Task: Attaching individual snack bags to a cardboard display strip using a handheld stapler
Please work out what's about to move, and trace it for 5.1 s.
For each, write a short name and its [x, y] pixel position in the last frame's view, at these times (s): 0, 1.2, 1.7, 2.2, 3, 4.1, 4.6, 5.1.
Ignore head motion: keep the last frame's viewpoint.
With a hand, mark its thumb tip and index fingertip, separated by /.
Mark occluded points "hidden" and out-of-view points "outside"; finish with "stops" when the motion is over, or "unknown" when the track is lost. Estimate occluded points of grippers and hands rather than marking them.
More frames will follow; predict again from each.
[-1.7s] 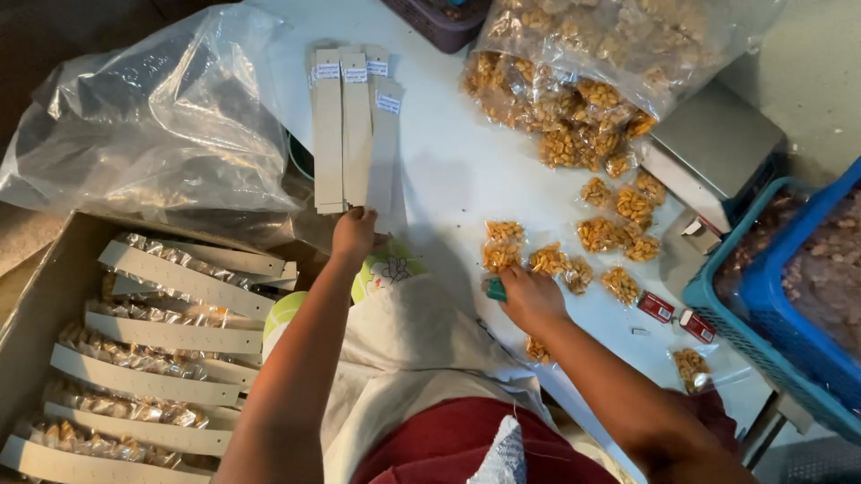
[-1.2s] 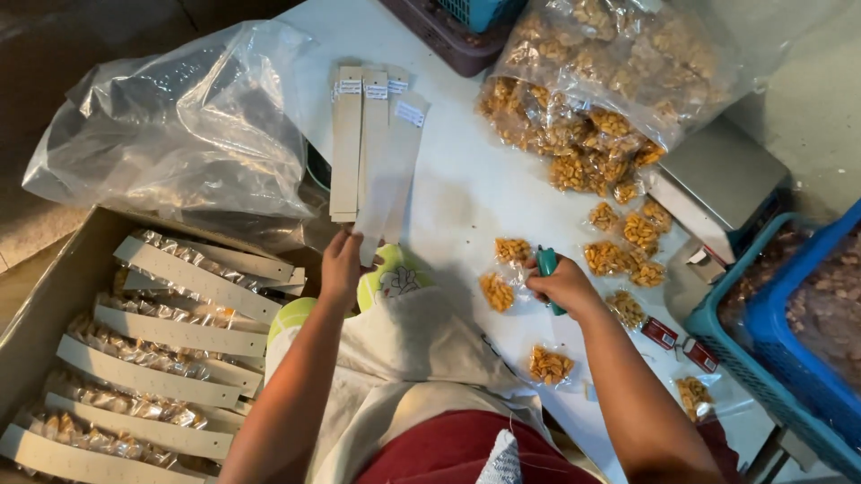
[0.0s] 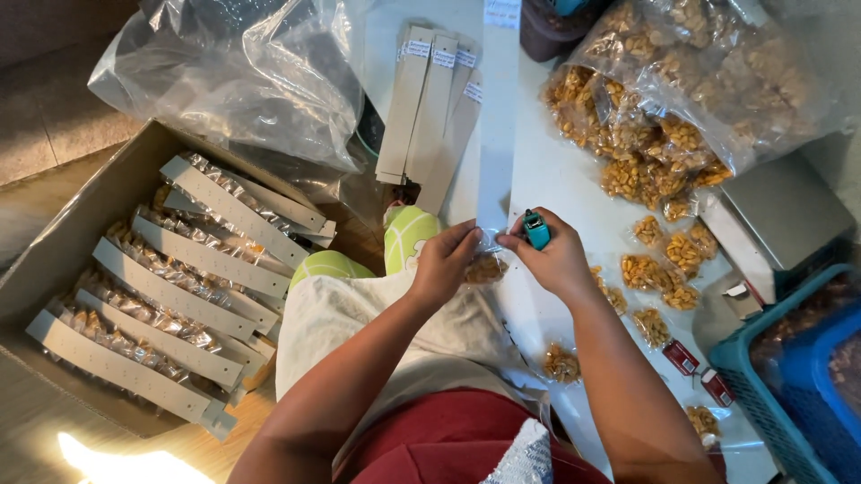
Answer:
teal handheld stapler: [535, 230] [555, 285] [540, 230] [544, 209] [549, 298] [532, 211] [603, 245] [571, 304]
labelled cardboard strip: [496, 128] [456, 181] [526, 125] [539, 124] [451, 191] [537, 135] [513, 199] [455, 191]
small snack bag: [483, 268] [464, 265] hidden hidden hidden hidden [487, 328] hidden
small snack bag: hidden [547, 256] [485, 266] [497, 257] [458, 283] hidden hidden hidden
small snack bag: [602, 284] [602, 284] [602, 284] [602, 284] [576, 282] [496, 256] [495, 303] [466, 295]
left hand: [480, 235]/[480, 225] [454, 228]/[457, 221] [472, 228]/[487, 232] [490, 236]/[495, 209] [452, 247]/[445, 246] [500, 242]/[505, 207] [490, 265]/[495, 261] [470, 261]/[468, 198]
right hand: [497, 242]/[512, 235] [556, 295]/[564, 281] [517, 238]/[516, 233] [572, 164]/[546, 187] [540, 303]/[561, 297] [574, 159]/[551, 177] [575, 241]/[589, 242] [575, 275]/[571, 280]

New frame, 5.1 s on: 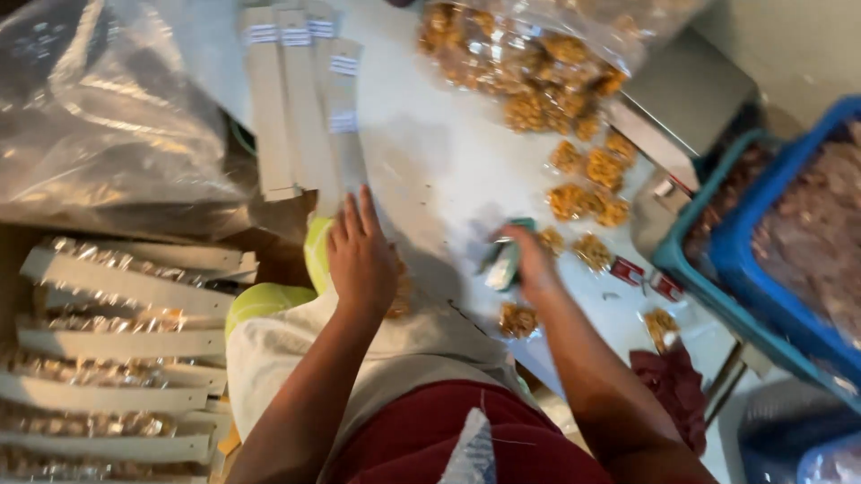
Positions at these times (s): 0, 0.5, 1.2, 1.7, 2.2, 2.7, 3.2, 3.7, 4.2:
teal handheld stapler: [506, 255] [483, 325] [462, 286] [462, 278] [427, 286] [419, 286] [443, 283] [439, 265] [482, 287]
small snack bag: [400, 285] [382, 265] [382, 265] [382, 265] [382, 265] [382, 265] [382, 265] [392, 268] [402, 272]
row of staples: hidden hidden [579, 333] [560, 283] [442, 276] [428, 280] hidden hidden hidden
left hand: [391, 250]/[361, 189] [435, 314]/[443, 319] [441, 288]/[451, 287] [439, 279]/[445, 276] [424, 274]/[432, 282] [417, 274]/[426, 281] [420, 276]/[433, 283] [413, 271]/[422, 272] [408, 249]/[370, 234]
right hand: [500, 227]/[499, 231] [507, 356]/[487, 334] [579, 349]/[575, 326] [563, 295]/[556, 270] [451, 274]/[454, 270] [433, 284]/[432, 269] [404, 308]/[401, 295] [474, 229]/[471, 222] [475, 267]/[465, 259]

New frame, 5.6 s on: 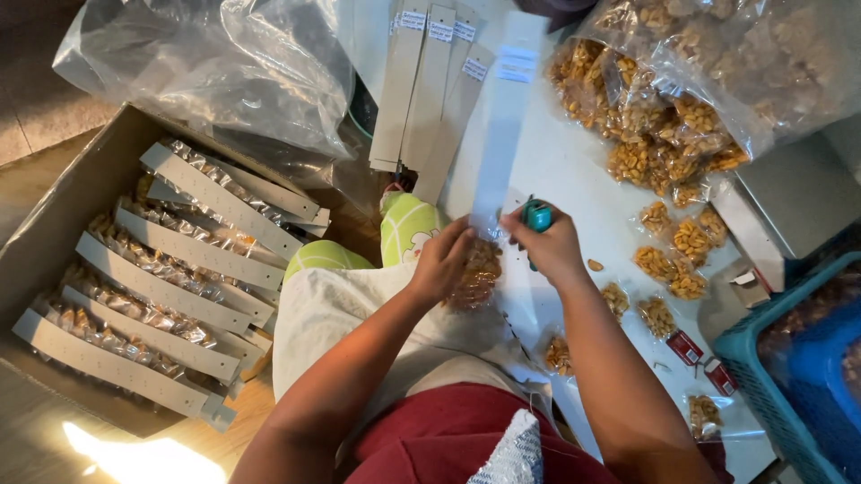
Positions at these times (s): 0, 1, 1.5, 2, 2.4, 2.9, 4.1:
teal handheld stapler: [537, 218] [670, 254] [622, 225] [583, 244] [569, 248] [510, 223] [530, 225]
labelled cardboard strip: [496, 161] [448, 209] [440, 202] [449, 205] [453, 204] [467, 194] [455, 217]
small snack bag: [480, 261] [450, 272] [448, 268] [454, 269] [456, 268] hidden hidden
small snack bag: [657, 263] [657, 263] [657, 263] [568, 253] [530, 253] [469, 253] [460, 263]
small snack bag: hidden hidden [616, 201] [599, 223] stops
left hand: [474, 235]/[479, 219] [440, 247]/[442, 239] [440, 237]/[438, 237] [447, 241]/[446, 234] [449, 238]/[449, 233] [439, 219]/[460, 223] [443, 237]/[448, 230]
right hand: [503, 224]/[511, 224] [653, 262]/[688, 233] [607, 232]/[613, 223] [576, 250]/[589, 231] [563, 256]/[577, 237] [480, 229]/[487, 220] [529, 239]/[543, 221]

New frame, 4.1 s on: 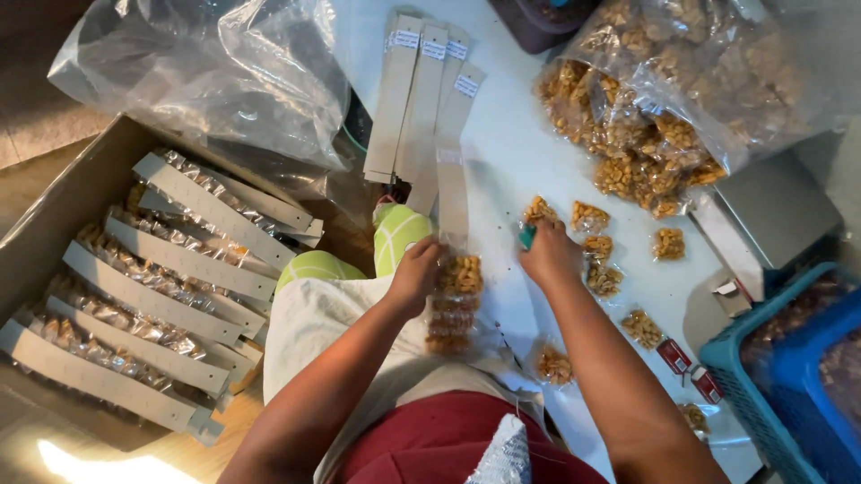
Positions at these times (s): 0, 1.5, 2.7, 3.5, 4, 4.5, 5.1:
teal handheld stapler: [526, 237] [514, 223] [522, 231] [513, 207] [601, 238] [594, 238] [513, 213]
labelled cardboard strip: [453, 229] [496, 221] [459, 222] [495, 228] [448, 223] [443, 224] [467, 226]
small snack bag: [540, 212] [489, 277] hidden hidden hidden hidden hidden
small snack bag: [596, 247] [596, 247] [464, 280] [493, 265] [479, 252] hidden hidden
small snack bag: [589, 216] [589, 216] [589, 216] [589, 216] [589, 216] [579, 220] [467, 245]
left hand: [442, 248]/[447, 242] [477, 256]/[478, 229] [426, 211]/[446, 212] [477, 247]/[484, 210] [444, 220]/[446, 223] [442, 221]/[434, 214] [458, 217]/[460, 206]
right hand: [526, 251]/[539, 233] [543, 176]/[533, 199] [494, 241]/[494, 234] [558, 167]/[524, 190] [586, 259]/[602, 245] [585, 247]/[598, 240] [485, 216]/[489, 209]

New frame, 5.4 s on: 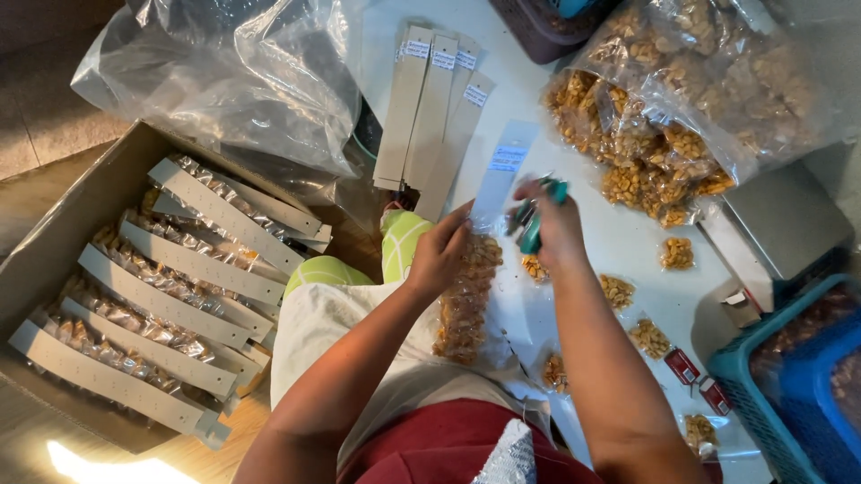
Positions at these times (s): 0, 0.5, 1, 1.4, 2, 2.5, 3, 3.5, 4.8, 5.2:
teal handheld stapler: [535, 212] [531, 209] [557, 278] [543, 208] [532, 193] [653, 224] [589, 225] [536, 193] [610, 203] [616, 263]
labelled cardboard strip: [483, 231] [495, 251] [459, 225] [486, 231] [498, 238] [458, 250] [462, 242] [476, 239] [202, 171] [216, 231]
small snack bag: [482, 251] [503, 259] [471, 244] hidden hidden hidden hidden hidden hidden hidden
small snack bag: [534, 268] [538, 261] [541, 256] [492, 242] [514, 248] [495, 251] [487, 232] hidden hidden hidden
small snack bag: [677, 253] [677, 253] [677, 253] [677, 253] [677, 253] [677, 253] [532, 234] [488, 216] hidden hidden
left hand: [471, 224]/[474, 209] [496, 241]/[499, 207] [460, 211]/[456, 209] [466, 209]/[479, 214] [496, 226]/[509, 190] [469, 222]/[464, 221] [471, 205]/[470, 185] [476, 192]/[476, 173] [135, 186]/[112, 167] [319, 274]/[315, 261]
right hand: [527, 182]/[522, 192] [569, 161]/[550, 177] [547, 287]/[558, 269] [507, 214]/[515, 210] [588, 151]/[561, 149] [634, 231]/[653, 233] [560, 232]/[560, 219] [502, 198]/[512, 199] [642, 178]/[618, 165] [635, 233]/[622, 233]

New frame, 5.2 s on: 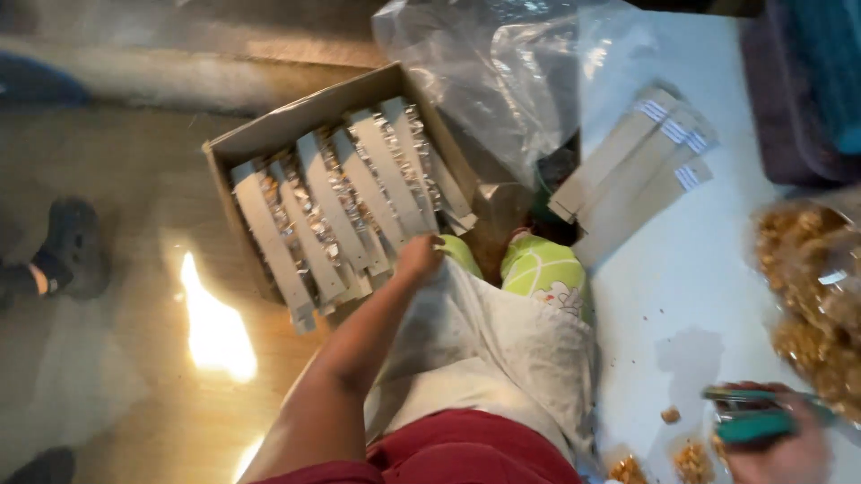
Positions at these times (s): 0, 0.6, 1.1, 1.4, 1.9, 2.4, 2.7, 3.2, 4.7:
teal handheld stapler: [751, 417] [705, 462] [690, 438] [695, 419] [699, 400] [691, 350] [706, 331] [731, 321] [722, 365]
labelled cardboard strip: [643, 212] [630, 207] [617, 194] [661, 210] [638, 192] [697, 235] [702, 228] [765, 225] [717, 261]
small snack bag: [627, 469] [627, 469] [677, 418] [677, 397] [690, 375] [619, 358] [634, 341] [669, 333] hidden
small snack bag: [753, 447] [753, 447] [753, 447] [753, 447] [753, 447] [753, 447] [753, 447] [753, 447] [646, 357]
left hand: [439, 257]/[441, 245] [577, 253]/[564, 239] [569, 256]/[570, 249] [578, 288]/[585, 279] [580, 294]/[586, 288] [610, 307]/[613, 300] [639, 310]/[639, 318] [654, 313]/[664, 295] [661, 324]/[666, 333]
right hand: [795, 400]/[777, 391] [673, 455]/[725, 450] [651, 427]/[689, 432] [674, 400]/[680, 406] [694, 410]/[702, 385] [647, 347]/[660, 341] [656, 326]/[679, 324] [796, 290]/[758, 302] [678, 342]/[688, 345]

